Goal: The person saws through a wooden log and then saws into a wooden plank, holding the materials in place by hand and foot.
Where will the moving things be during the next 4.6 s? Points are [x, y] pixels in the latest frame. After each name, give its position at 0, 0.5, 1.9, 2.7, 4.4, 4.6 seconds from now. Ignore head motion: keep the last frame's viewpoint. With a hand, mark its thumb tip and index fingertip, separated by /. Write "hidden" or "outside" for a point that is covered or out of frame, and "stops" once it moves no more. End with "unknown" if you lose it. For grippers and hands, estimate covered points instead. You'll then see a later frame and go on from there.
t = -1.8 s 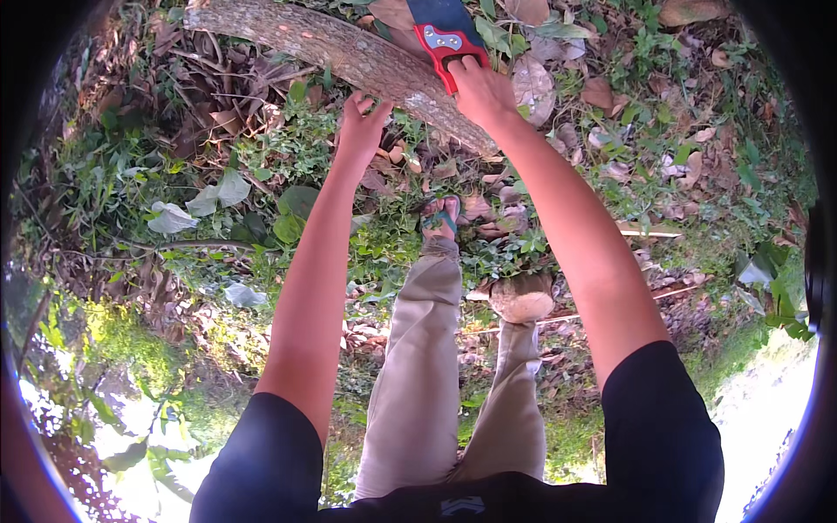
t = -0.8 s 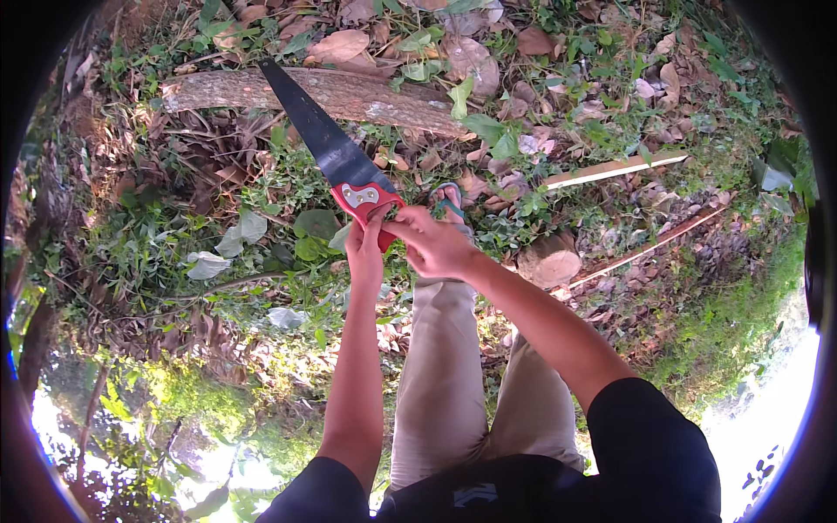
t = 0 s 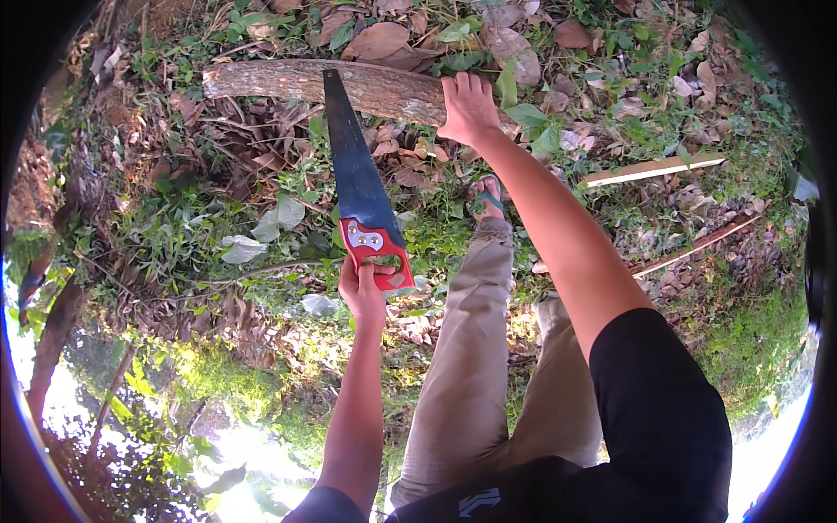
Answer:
hand saw with red handle: [361, 194] [400, 265] [566, 261] [563, 296] [612, 392] [600, 405]
wooden slab with bark on one side: [360, 86] [536, 251] [586, 294] [585, 279] [601, 301] [601, 301]
left hand: [365, 263]/[371, 252] [412, 339]/[411, 321] [529, 299]/[528, 290] [530, 328]/[529, 327] [589, 409]/[584, 400] [594, 422]/[589, 412]
right hand: [445, 130]/[450, 80] [564, 307]/[589, 263] [564, 331]/[590, 320] [590, 316]/[605, 302] [573, 410]/[584, 408] [581, 413]/[581, 414]

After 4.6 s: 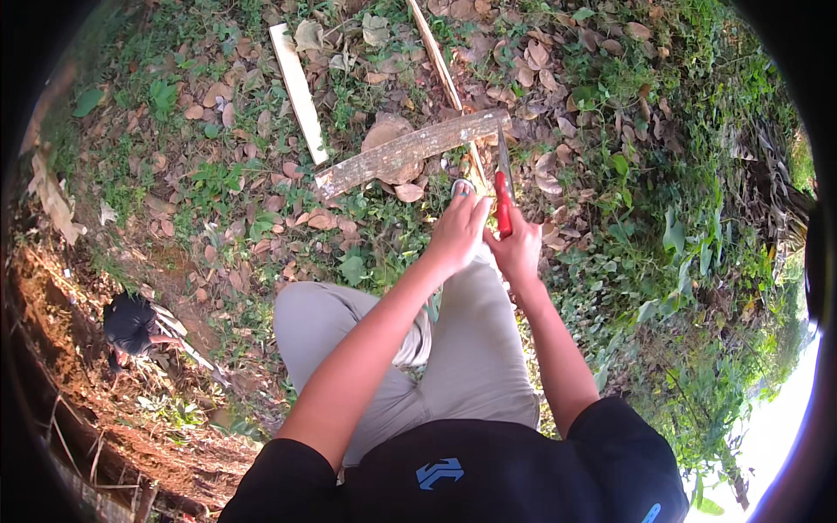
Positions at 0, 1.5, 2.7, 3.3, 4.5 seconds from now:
hand saw with red handle: [504, 177] [420, 161] [420, 171] [415, 149] [416, 153]
left hand: [488, 207]/[481, 210] [397, 150]/[400, 142] [395, 158]/[396, 144] [406, 153]/[403, 135] [312, 207]/[312, 200]
right hand: [482, 221]/[500, 217] [427, 192]/[428, 203] [426, 195]/[429, 210] [418, 164]/[418, 182] [417, 165]/[421, 181]

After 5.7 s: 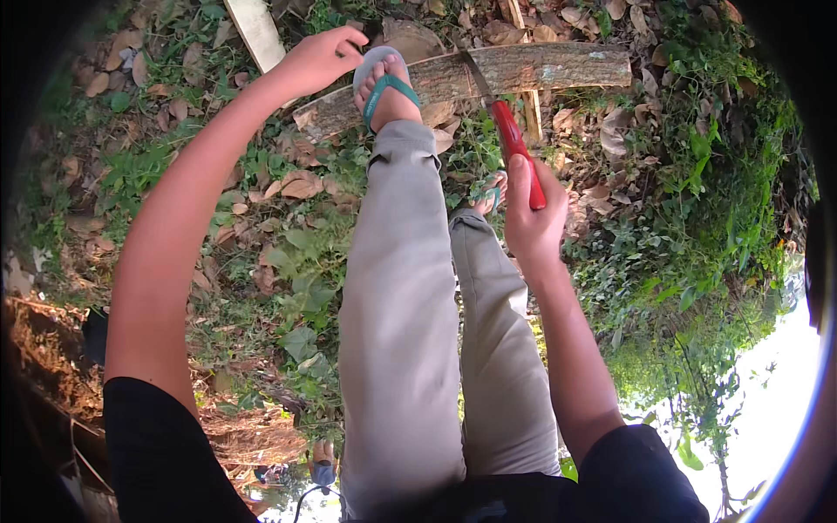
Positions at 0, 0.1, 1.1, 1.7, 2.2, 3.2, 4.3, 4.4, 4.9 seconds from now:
hand saw with red handle: [497, 110] [497, 106] [499, 108] [492, 97] [525, 187] [492, 193] [485, 106] [491, 183] [479, 125]
left hand: [371, 56]/[376, 36] [346, 55]/[352, 35] [429, 83]/[432, 55] [428, 81]/[425, 58] stops
right hand: [510, 160]/[508, 188] [508, 159]/[507, 187] [510, 167]/[508, 200] [503, 142]/[501, 172] [520, 264]/[526, 283] [502, 230]/[497, 241] [487, 152]/[488, 172] [494, 214]/[488, 223] [486, 182]/[482, 193]

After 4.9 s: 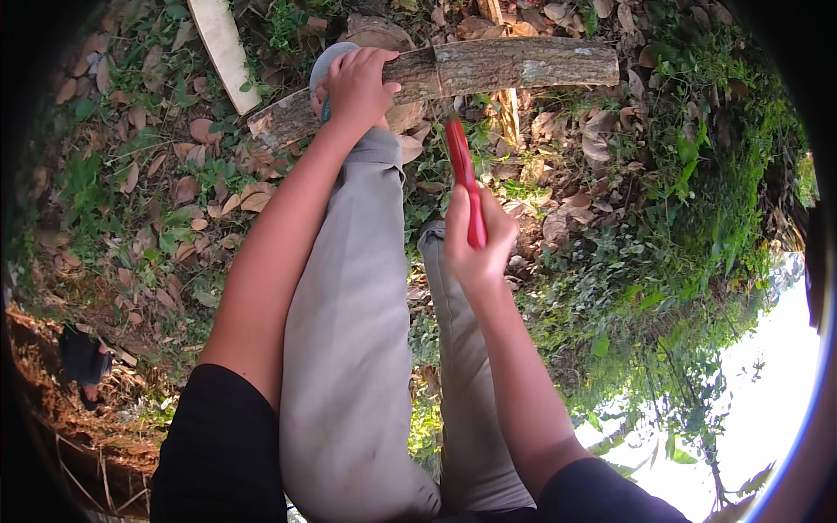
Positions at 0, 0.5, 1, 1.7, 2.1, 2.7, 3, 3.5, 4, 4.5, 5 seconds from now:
hand saw with red handle: [454, 128] [451, 71] [466, 184] [454, 77] [462, 112] [469, 82] [471, 148] [452, 66] [474, 195] [459, 118] [463, 102]
right hand: [462, 194]/[458, 206] [463, 141]/[461, 156] [470, 234]/[466, 242] [457, 153]/[460, 169] [463, 173]/[467, 187] [470, 159]/[473, 171] [473, 205]/[476, 215] [456, 143]/[461, 159] [465, 253]/[470, 248] [471, 193]/[477, 210] [467, 169]/[471, 180]

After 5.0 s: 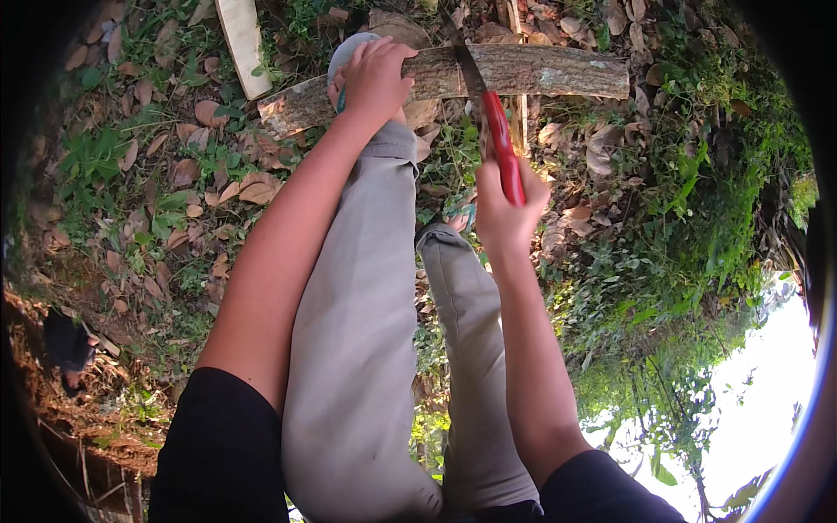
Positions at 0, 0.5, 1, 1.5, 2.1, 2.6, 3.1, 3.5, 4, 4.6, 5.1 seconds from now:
hand saw with red handle: [487, 99] [500, 191] [476, 86] [480, 142] [489, 136] [502, 227] [482, 224] [621, 218] [564, 18] [556, 1] [556, 1]
right hand: [486, 166]/[488, 179] [483, 232]/[486, 240] [468, 168]/[472, 180] [473, 195]/[474, 203] [476, 213]/[479, 220] [490, 311]/[495, 318] [465, 304]/[470, 311] [603, 341]/[596, 332] [578, 33]/[585, 15] [512, 49]/[515, 9] [514, 101]/[503, 36]

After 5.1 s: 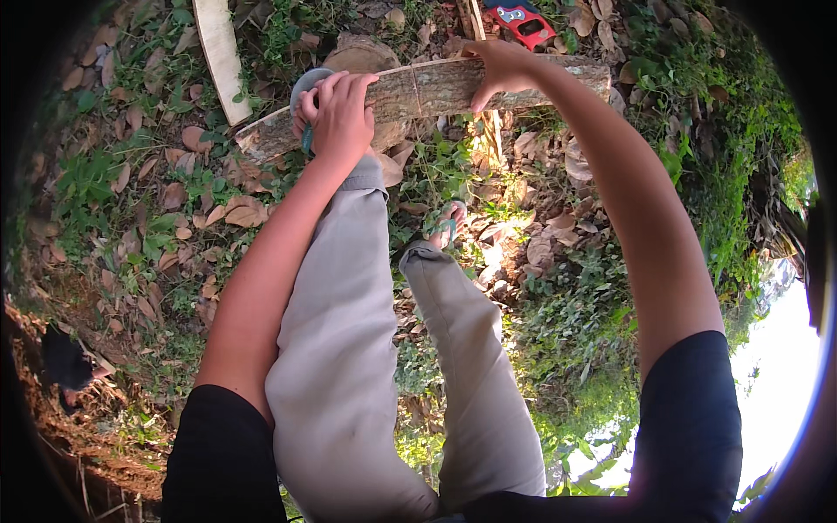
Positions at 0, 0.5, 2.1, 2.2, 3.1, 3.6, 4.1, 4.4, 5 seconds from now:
wooden slab with bark on one side: [418, 89] [412, 78] [424, 110] [422, 111] [424, 80] [429, 83] [428, 87] stops
left hand: [368, 108]/[374, 77] [336, 148]/[338, 130] [258, 263]/[257, 247] [257, 263]/[256, 247] [240, 291]/[235, 278] [251, 230]/[249, 208] [272, 297]/[265, 282] [272, 290]/[265, 273] [244, 285]/[239, 266]
right hand: [479, 112]/[467, 49] [474, 89]/[454, 25] [444, 151]/[456, 89] [449, 149]/[461, 91] [475, 86]/[438, 40] [474, 86]/[442, 44] [481, 95]/[452, 59] [483, 94]/[454, 59] [474, 100]/[452, 63]

